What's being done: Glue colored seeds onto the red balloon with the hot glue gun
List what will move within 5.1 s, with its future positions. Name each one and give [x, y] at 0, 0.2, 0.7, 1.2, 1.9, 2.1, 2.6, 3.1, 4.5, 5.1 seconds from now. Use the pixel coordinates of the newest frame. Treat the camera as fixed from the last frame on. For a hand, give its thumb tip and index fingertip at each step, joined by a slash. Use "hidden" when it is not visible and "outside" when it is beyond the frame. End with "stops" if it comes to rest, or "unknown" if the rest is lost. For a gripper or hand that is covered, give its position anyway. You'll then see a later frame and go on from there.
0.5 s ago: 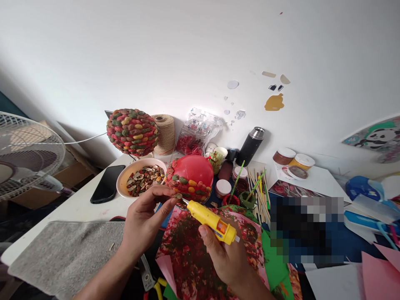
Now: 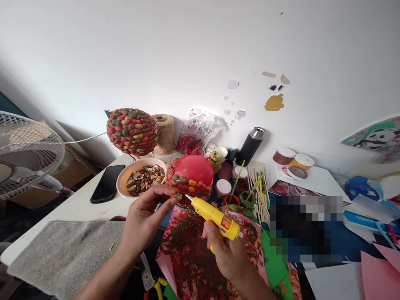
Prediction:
yellow hot glue gun: [215, 217] [214, 218] [213, 218] [215, 216] [212, 220] [209, 222] [203, 226] [195, 232] [192, 237] [191, 238]
small dark green seed: [179, 197] [180, 197] [182, 200] [158, 164] [174, 169] [174, 169] [174, 168] [176, 170] [179, 172] [179, 173]
left hand: [175, 197]/[173, 194] [177, 198]/[175, 195] [180, 201]/[178, 200] [156, 167]/[156, 166] [172, 168]/[175, 170] [171, 167]/[174, 169] [171, 167]/[175, 168] [172, 170]/[175, 170] [177, 170]/[180, 170] [176, 171]/[175, 173]
right hand: [206, 219]/[205, 239] [205, 221]/[202, 239] [206, 222]/[199, 236] [208, 221]/[197, 229] [203, 221]/[196, 233] [199, 224]/[194, 235] [192, 228]/[194, 242] [186, 236]/[195, 248] [182, 243]/[193, 252] [180, 245]/[192, 252]

